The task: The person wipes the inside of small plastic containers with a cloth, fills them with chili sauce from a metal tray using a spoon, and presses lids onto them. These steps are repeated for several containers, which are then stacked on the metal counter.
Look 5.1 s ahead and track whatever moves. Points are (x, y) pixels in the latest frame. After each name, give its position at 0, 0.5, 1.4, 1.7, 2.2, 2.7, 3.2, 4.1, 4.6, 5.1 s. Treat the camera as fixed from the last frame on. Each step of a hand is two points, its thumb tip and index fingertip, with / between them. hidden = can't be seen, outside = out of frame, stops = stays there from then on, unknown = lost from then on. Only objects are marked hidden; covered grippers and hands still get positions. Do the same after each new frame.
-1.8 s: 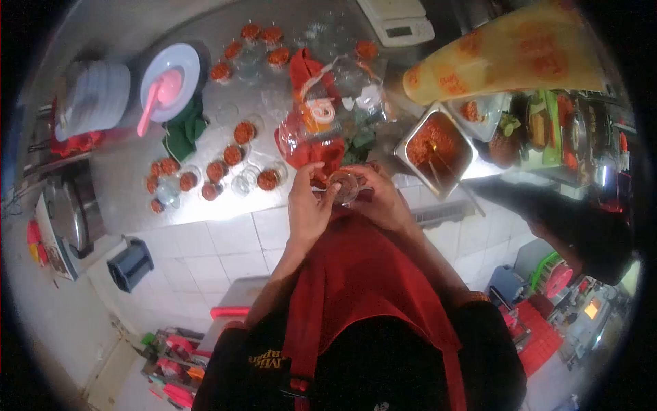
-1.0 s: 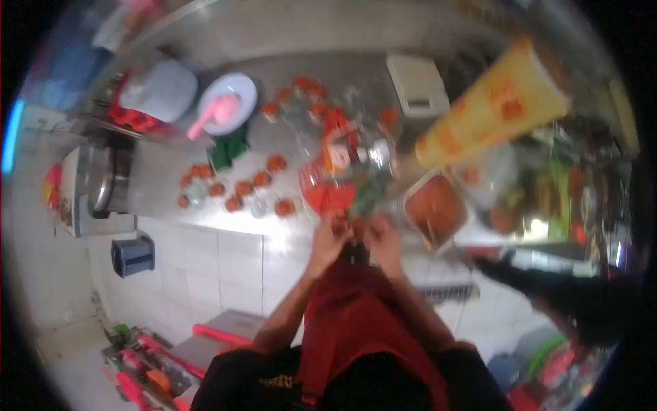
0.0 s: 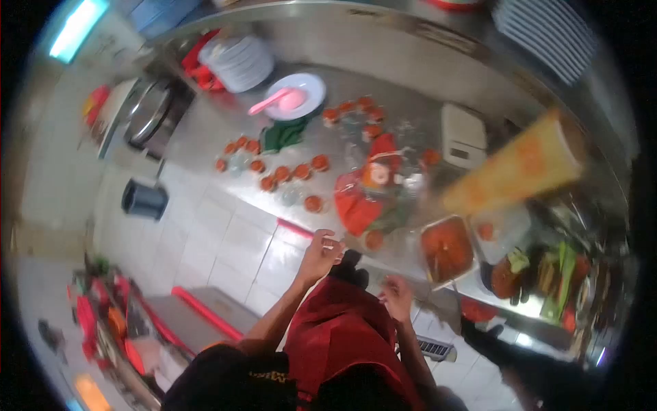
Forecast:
left hand: (343, 243)/(334, 231) (250, 299)/(249, 292) (236, 405)/(242, 406) (280, 374)/(286, 374) (360, 334)/(362, 333) (405, 367)/(409, 359) (450, 390)/(447, 389) (517, 394)/(518, 393) (543, 391)/(543, 391) (568, 388)/(567, 387)
right hand: (384, 282)/(387, 276) (335, 296)/(335, 289) (210, 305)/(210, 302) (201, 299)/(201, 297) (239, 295)/(237, 296) (284, 395)/(284, 394) (334, 410)/(335, 410) outside outside unknown

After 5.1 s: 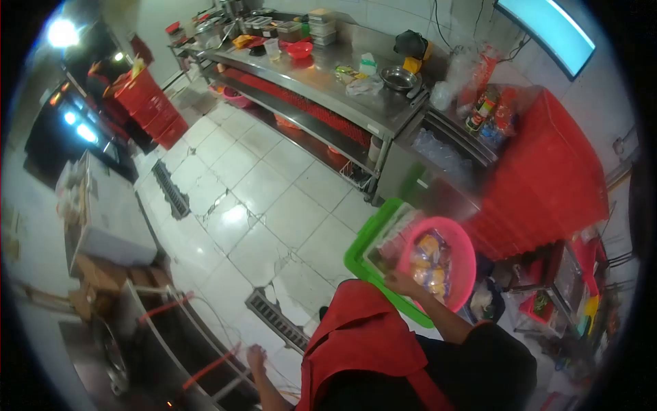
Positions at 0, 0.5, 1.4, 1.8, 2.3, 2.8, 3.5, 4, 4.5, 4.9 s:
green and white tissue pack: (368, 64) (368, 64) (367, 59) (352, 48) (334, 210) (373, 356) outside hidden hidden hidden
crumpled white tissue: hidden hidden hidden (372, 53) (325, 241) (357, 366) outside outside hidden hidden
left hand: (258, 343)/(259, 342) (241, 234)/(241, 236) (275, 81)/(275, 85) (332, 67)/(345, 68) (337, 207)/(349, 221) (367, 347)/(381, 362) outside outside unknown
right hand: (383, 282)/(386, 275) (356, 164)/(358, 163) (373, 60)/(378, 58) (359, 59)/(370, 56) (322, 246)/(332, 244) (361, 363)/(368, 369) outside unknown

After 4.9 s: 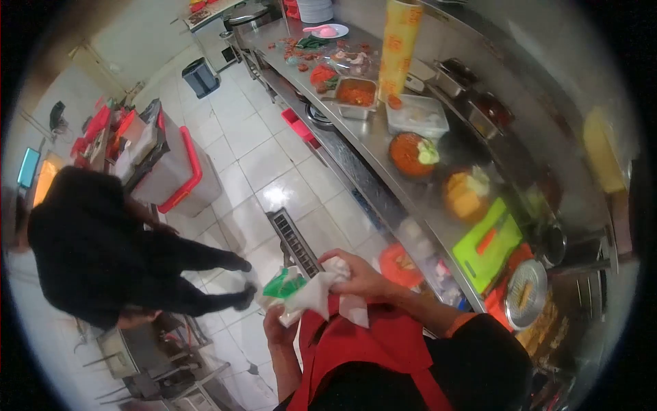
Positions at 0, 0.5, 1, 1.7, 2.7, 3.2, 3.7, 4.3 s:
small clear sauce cup with lid: hidden (321, 86) (321, 86) (321, 86) (317, 88) (314, 84) (312, 73) (310, 67)
green and white tissue pack: (283, 291) (230, 106) (242, 54) (257, 45) (262, 29) stops
crumpled white tissue: (328, 289) (284, 145) (279, 65) (278, 68) (309, 109) (298, 92) (308, 78) (317, 69)
left hand: (280, 305)/(283, 280) (224, 119)/(229, 116) (236, 57)/(240, 58) (254, 49)/(254, 49) (315, 87)/(326, 77) (310, 81)/(323, 72) (308, 72)/(321, 58) (302, 67)/(318, 50)
right hand: (333, 282)/(325, 262) (290, 139)/(283, 135) (281, 67)/(280, 59) (284, 65)/(297, 65) (313, 112)/(319, 110) (318, 88)/(316, 85) (315, 77)/(320, 76) (312, 70)/(321, 66)

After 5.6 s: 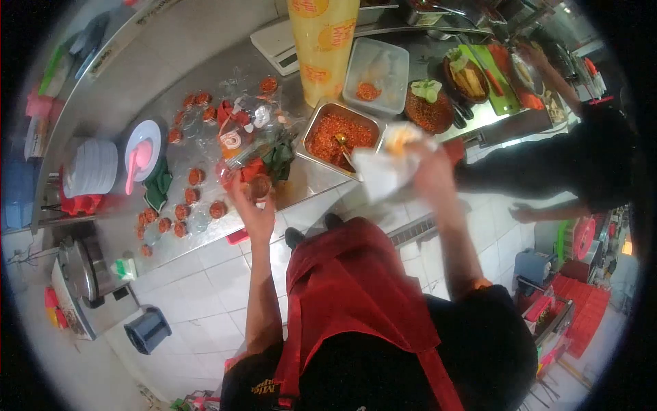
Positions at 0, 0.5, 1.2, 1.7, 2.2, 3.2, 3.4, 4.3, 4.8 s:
small clear sauce cup with lid: (260, 188) (281, 185) hidden hidden hidden hidden hidden hidden hidden
small clear cup of chili sauce: (366, 91) (366, 91) (371, 94) (395, 89) (351, 102) (311, 105) (305, 109) (285, 131) (264, 177)
crumpled white tissue: (388, 161) (418, 106) (394, 115) (425, 106) (388, 114) (341, 144) (338, 138) (311, 112) (326, 161)
left hand: (272, 188)/(239, 169) (290, 194)/(265, 173) (358, 90)/(373, 71) (389, 94)/(398, 65) (361, 121)/(349, 75) (312, 114)/(292, 84) (301, 115)/(283, 89) (321, 162)/(269, 102) (275, 195)/(221, 163)
right hand: (401, 152)/(397, 134) (428, 95)/(422, 85) (384, 104)/(385, 90) (416, 89)/(407, 75) (398, 100)/(394, 76) (343, 138)/(342, 113) (342, 127)/(335, 106) (315, 117)/(301, 91) (334, 163)/(319, 147)

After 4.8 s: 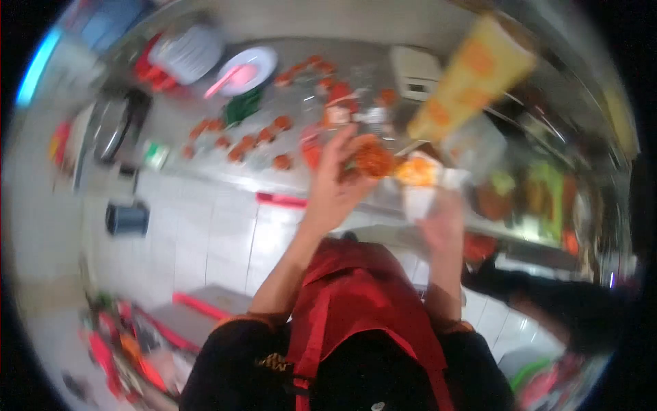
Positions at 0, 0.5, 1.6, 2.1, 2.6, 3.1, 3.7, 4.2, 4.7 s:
small clear cup of chili sauce: (373, 160) (221, 263) (109, 298) (89, 275) (84, 274) (74, 237) (117, 200) (186, 145) (256, 136)
crumpled white tissue: (422, 182) (313, 203) (138, 222) (81, 223) hidden hidden hidden hidden hidden
left hand: (376, 179)/(352, 125) (227, 273)/(198, 253) (110, 298)/(106, 301) (90, 275)/(88, 281) (82, 272)/(85, 281) (74, 239)/(73, 235) (115, 207)/(114, 179) (182, 156)/(186, 119) (254, 145)/(248, 113)
right hand: (428, 186)/(422, 168) (315, 205)/(309, 196) (134, 218)/(134, 213) (83, 224)/(80, 218) (94, 226)/(93, 216) (159, 221)/(165, 214) (235, 286)/(242, 286) (350, 227)/(359, 218) (441, 200)/(441, 190)

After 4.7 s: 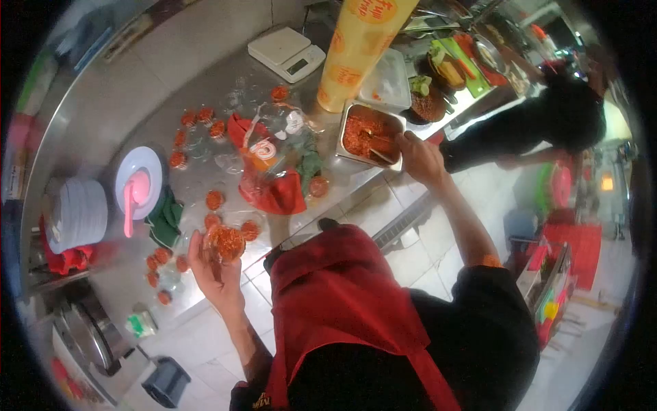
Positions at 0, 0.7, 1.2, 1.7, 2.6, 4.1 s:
small clear cup of chili sauce: (229, 242) (353, 166) (376, 150) (367, 158) (342, 221) (287, 229)
metal spoon: (382, 139) (401, 129) (384, 154) (397, 128) (378, 145) (378, 145)
left hand: (238, 252)/(197, 229) (359, 178)/(327, 150) (384, 162)/(351, 133) (376, 171)/(341, 143) (343, 235)/(321, 218) (275, 234)/(272, 229)
right hand: (406, 145)/(399, 137) (440, 140)/(436, 137) (445, 161)/(437, 151) (443, 143)/(436, 134) (348, 232)/(330, 207) (289, 219)/(287, 215)

